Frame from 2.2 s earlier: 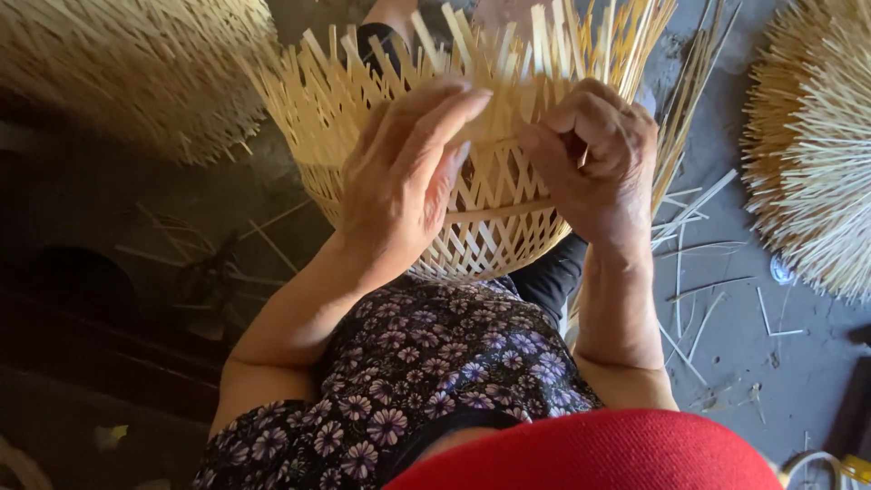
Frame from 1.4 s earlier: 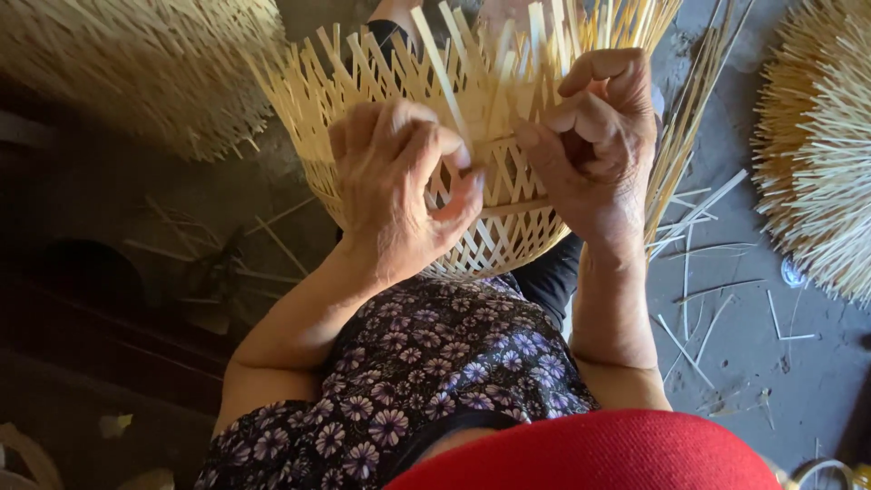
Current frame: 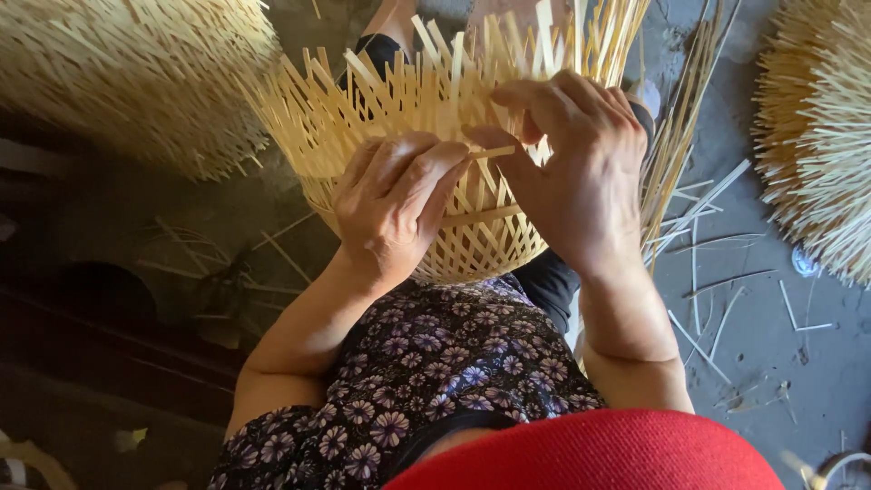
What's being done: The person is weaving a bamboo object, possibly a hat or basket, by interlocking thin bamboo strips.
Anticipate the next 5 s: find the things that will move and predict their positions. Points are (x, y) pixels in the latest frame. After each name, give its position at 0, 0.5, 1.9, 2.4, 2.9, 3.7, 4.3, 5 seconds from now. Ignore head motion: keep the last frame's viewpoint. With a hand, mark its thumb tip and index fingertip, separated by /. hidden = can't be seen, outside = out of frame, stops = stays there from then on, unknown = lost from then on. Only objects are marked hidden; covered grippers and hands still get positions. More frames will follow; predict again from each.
woven bamboo basket in progress: (456, 157) (450, 161) (455, 161) (445, 158) (453, 160) (442, 163) (440, 163) (448, 163)
left hand: (465, 162)/(455, 149) (464, 165)/(452, 150) (457, 164)/(454, 148) (458, 173)/(455, 139) (406, 159)/(384, 131) (453, 121)/(429, 96) (438, 144)/(430, 133) (449, 98)/(407, 45)
right hand: (474, 128)/(505, 105) (474, 125)/(489, 112) (511, 143)/(519, 139) (514, 135)/(534, 139) (515, 135)/(535, 139) (504, 148)/(527, 148) (503, 146)/(525, 147) (493, 145)/(516, 150)

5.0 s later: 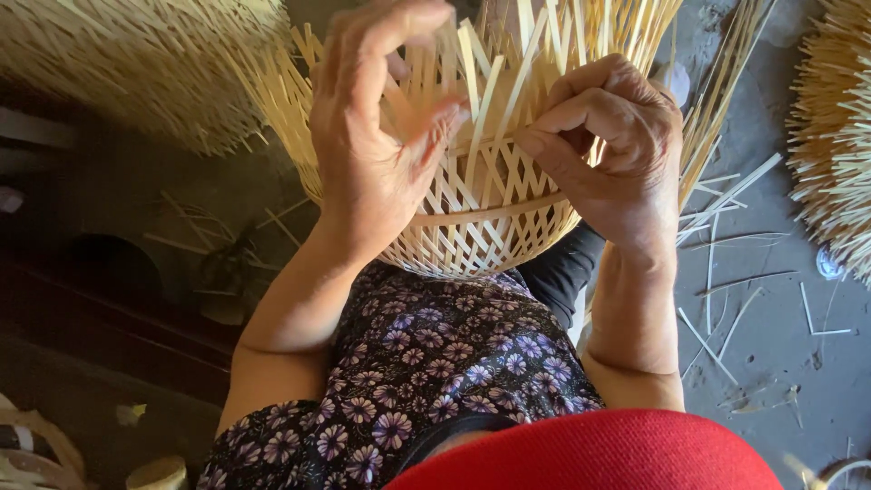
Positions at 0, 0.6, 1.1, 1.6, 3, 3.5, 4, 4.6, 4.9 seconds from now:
woven bamboo basket in progress: (470, 147) (466, 147) (456, 144) (453, 138) (468, 140) (462, 142) stops
left hand: (477, 77)/(438, 15) (463, 85)/(437, 97) (412, 178)/(387, 160) (437, 212)/(408, 139) (477, 150)/(480, 125) (492, 149)/(481, 138) (498, 152)/(476, 147) (497, 144)/(484, 120) (499, 150)/(490, 136)
right hand: (517, 131)/(541, 137) (521, 131)/(545, 124) (532, 126)/(555, 122) (531, 115)/(556, 117) (521, 121)/(553, 127) (516, 133)/(540, 131) (536, 128)/(542, 123) (518, 105)/(536, 99) (535, 96)/(542, 88)

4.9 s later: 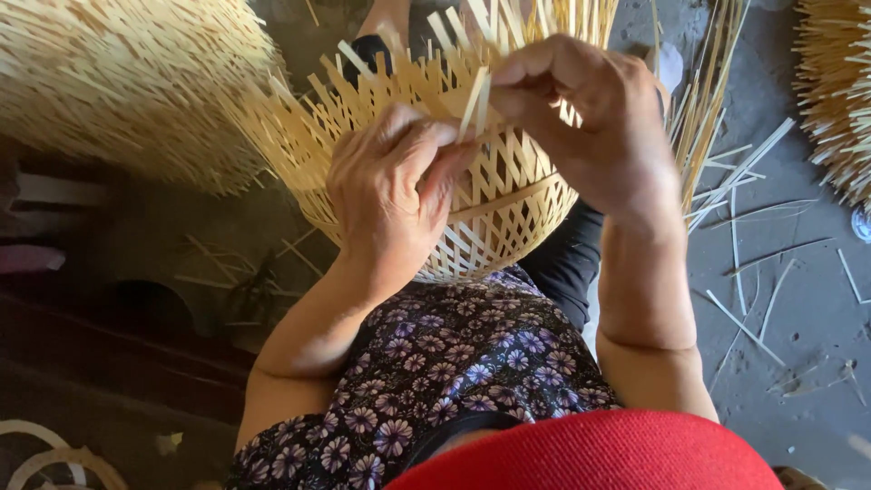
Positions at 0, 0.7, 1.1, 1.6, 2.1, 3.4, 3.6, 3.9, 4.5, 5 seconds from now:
woven bamboo basket in progress: (438, 152) (434, 152) (443, 154) (446, 151) (454, 148) (500, 103) (505, 97) (455, 81) (436, 104) (428, 141)
small white glue bottle with yellow nozzle: hidden hidden hidden hidden (717, 277) (717, 277) (717, 277) (672, 316) (797, 176) (609, 145)
left hand: (477, 149)/(464, 137) (471, 152)/(454, 147) (467, 173)/(440, 109) (469, 174)/(452, 134) (449, 183)/(437, 143) unknown
right hand: (501, 92)/(507, 84) (487, 160)/(491, 127) (498, 137)/(511, 135) (507, 118)/(524, 114) (488, 129)/(505, 123) (648, 273)/(645, 288) (691, 286)/(713, 310) (662, 307)/(688, 318) (775, 184)/(799, 169) (577, 193)/(620, 127)

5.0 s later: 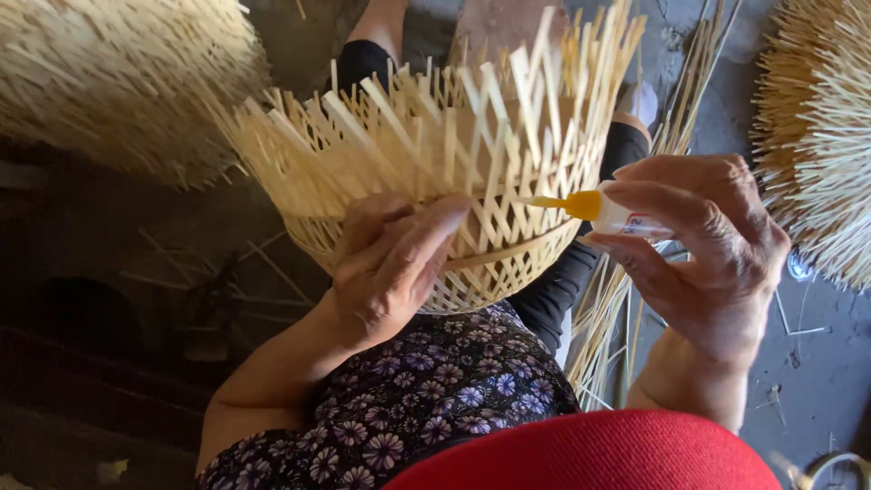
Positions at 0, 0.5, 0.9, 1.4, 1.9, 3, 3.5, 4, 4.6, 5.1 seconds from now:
woven bamboo basket in progress: (435, 184) (439, 185) (440, 186) (442, 187) (434, 185) (436, 186) (434, 182) (461, 162) (440, 180) (435, 154)
small white glue bottle with yellow nozzle: (615, 208) (557, 190) (564, 197) (568, 203) (598, 211) (567, 208) (776, 123) (721, 183) (735, 290) (613, 401)
left hand: (459, 228)/(453, 199) (473, 233)/(473, 200) (476, 232)/(476, 199) (482, 234)/(486, 199) (474, 227)/(476, 199) (476, 233)/(473, 198) (472, 205)/(458, 180) (433, 184)/(429, 167) (346, 218)/(336, 237) (349, 207)/(342, 203)
right hand: (579, 242)/(624, 188) (565, 236)/(586, 182) (564, 240)/(576, 182) (558, 239)/(561, 184) (574, 247)/(592, 195) (550, 236)/(555, 182) (809, 150)/(788, 98) (712, 207)/(731, 201) (688, 301)/(714, 308) (712, 309)/(739, 328)

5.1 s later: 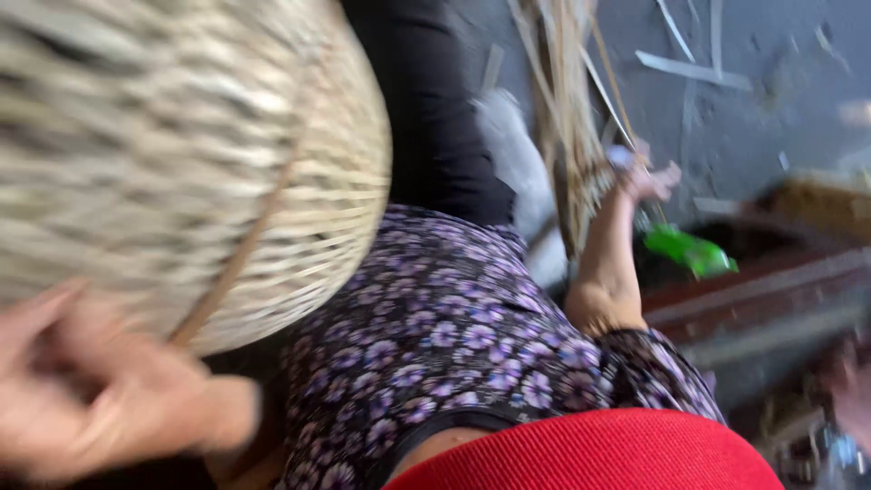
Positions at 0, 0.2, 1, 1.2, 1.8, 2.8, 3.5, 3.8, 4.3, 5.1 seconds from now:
woven bamboo basket in progress: (177, 163) (145, 206) (79, 309) (93, 304) (70, 315) (76, 285) (41, 328) (48, 308) (8, 341) (38, 313)
left hand: (60, 309)/(62, 299) (112, 253)/(44, 263) (148, 283)/(24, 309) (170, 277)/(37, 310) (182, 270)/(45, 291) (162, 296)/outside (152, 304)/outside (156, 280)/outside (63, 296)/outside (44, 249)/outside
right hand: (648, 149)/(675, 160) (696, 114)/(719, 124) (144, 219)/(65, 196) (150, 285)/(106, 253) (123, 301)/(85, 264) (96, 267)/(111, 210) (41, 300)/outside (56, 313)/outside (0, 359)/outside (40, 289)/outside

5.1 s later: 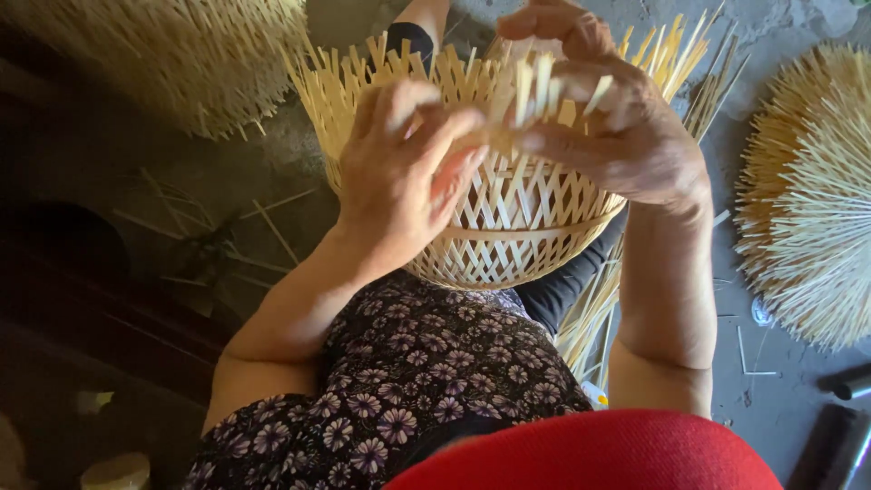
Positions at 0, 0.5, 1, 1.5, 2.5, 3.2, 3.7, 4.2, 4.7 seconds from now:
woven bamboo basket in progress: (487, 161) (477, 162) (473, 168) (477, 173) (475, 172) (477, 167) (474, 167) (475, 174) (465, 172)
left hand: (480, 141)/(463, 127) (495, 149)/(496, 117) (490, 150)/(474, 133) (467, 129)/(456, 110) (456, 149)/(443, 144) (485, 151)/(469, 150) (491, 170)/(477, 162) (439, 140)/(436, 98) (398, 147)/(395, 144)
right hand: (517, 151)/(506, 109) (509, 147)/(525, 88) (542, 124)/(561, 69) (511, 170)/(512, 155) (468, 145)/(491, 120) (480, 137)/(487, 120) (502, 146)/(505, 131) (527, 161)/(531, 133) (498, 249)/(507, 247)

